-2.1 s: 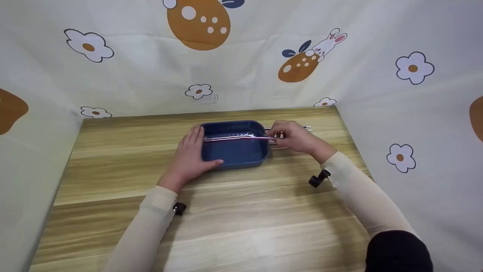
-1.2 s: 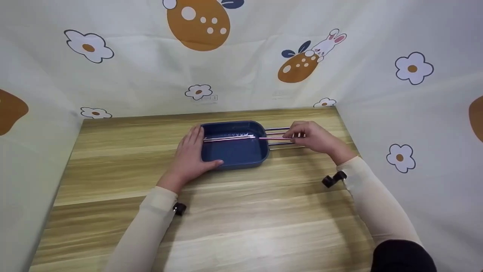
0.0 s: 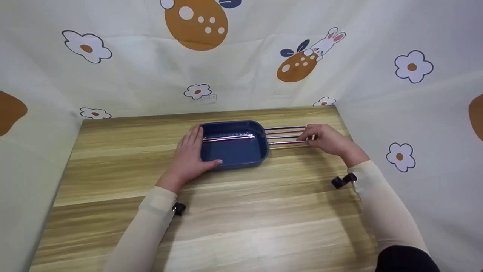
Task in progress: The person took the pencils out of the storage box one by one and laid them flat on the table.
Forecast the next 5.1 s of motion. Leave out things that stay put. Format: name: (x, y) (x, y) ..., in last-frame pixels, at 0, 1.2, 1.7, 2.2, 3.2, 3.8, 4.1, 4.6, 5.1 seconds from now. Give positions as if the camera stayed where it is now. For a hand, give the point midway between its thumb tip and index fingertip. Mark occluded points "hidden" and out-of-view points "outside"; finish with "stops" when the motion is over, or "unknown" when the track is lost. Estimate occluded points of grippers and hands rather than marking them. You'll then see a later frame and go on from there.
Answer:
right hand: (298, 144) (293, 154) (292, 154) (292, 154) (288, 149) (269, 138) (257, 136) (235, 137) (226, 139)

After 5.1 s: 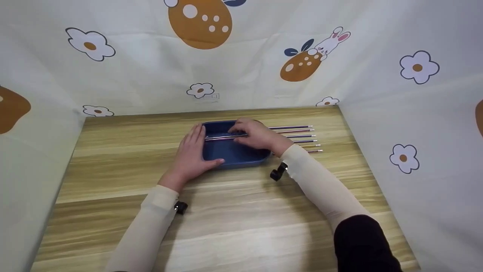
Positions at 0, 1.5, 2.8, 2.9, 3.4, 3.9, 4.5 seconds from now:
red striped pencil: (230, 138) (229, 143) (229, 145) (229, 145) (230, 144) (235, 142) (249, 140)
right hand: (229, 139) (226, 146) (228, 148) (228, 149) (228, 147) (236, 144) (250, 143)

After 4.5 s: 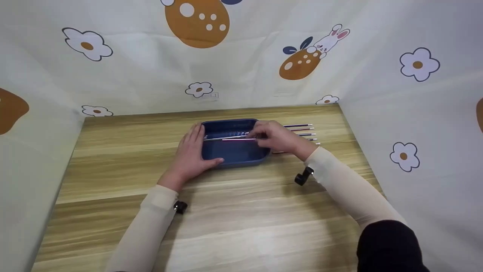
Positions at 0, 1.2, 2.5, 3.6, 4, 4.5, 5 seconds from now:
red striped pencil: (248, 139) (275, 137) (297, 146) (297, 154) stops
right hand: (249, 142) (278, 141) (299, 148) (295, 156) stops

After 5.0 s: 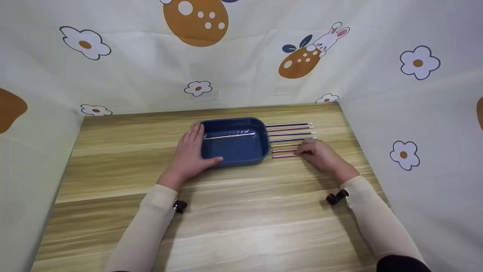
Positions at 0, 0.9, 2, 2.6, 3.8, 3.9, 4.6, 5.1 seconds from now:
right hand: (294, 157) (291, 155) (232, 135) (226, 137) (226, 144) stops

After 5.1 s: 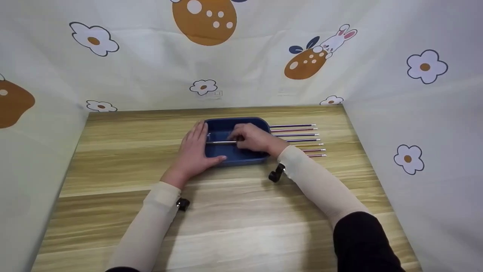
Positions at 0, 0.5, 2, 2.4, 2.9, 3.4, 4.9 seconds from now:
yellow striped pencil: (232, 142) (236, 140) (279, 144) (289, 144) (296, 147) (300, 150) (302, 163)
right hand: (229, 144) (234, 144) (280, 146) (290, 148) (297, 150) (301, 153) (301, 165)

